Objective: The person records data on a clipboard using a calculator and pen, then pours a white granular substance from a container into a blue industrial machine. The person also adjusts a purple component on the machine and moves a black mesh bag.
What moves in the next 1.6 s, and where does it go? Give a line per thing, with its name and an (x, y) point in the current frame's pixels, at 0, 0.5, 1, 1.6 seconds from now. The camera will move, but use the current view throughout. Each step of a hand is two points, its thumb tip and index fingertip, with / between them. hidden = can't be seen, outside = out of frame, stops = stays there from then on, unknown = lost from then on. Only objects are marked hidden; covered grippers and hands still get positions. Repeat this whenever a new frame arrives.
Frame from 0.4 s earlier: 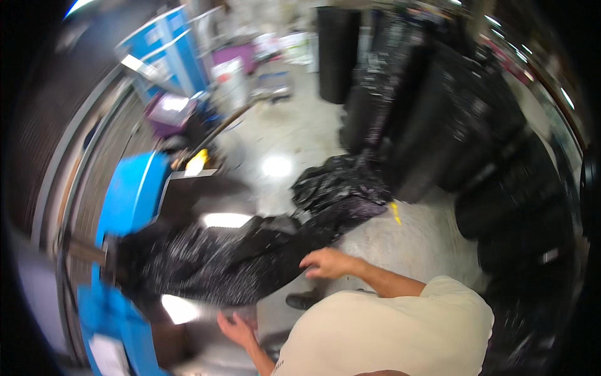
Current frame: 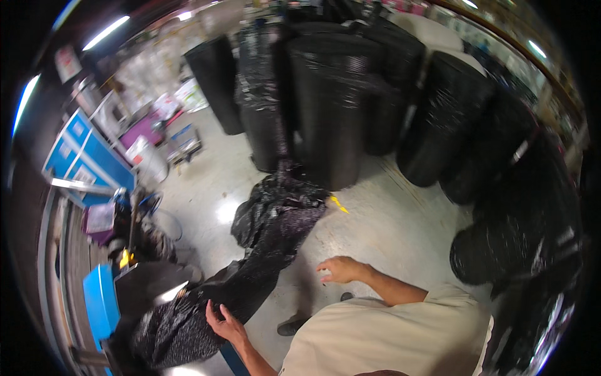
left hand: (221, 308)/(210, 303) (329, 243)/(324, 233) (353, 176)/(352, 170) (441, 49)/(439, 44)
right hand: (322, 282)/(319, 271) (399, 246)/(399, 239) (404, 215)/(405, 209) (420, 226)/(423, 226)

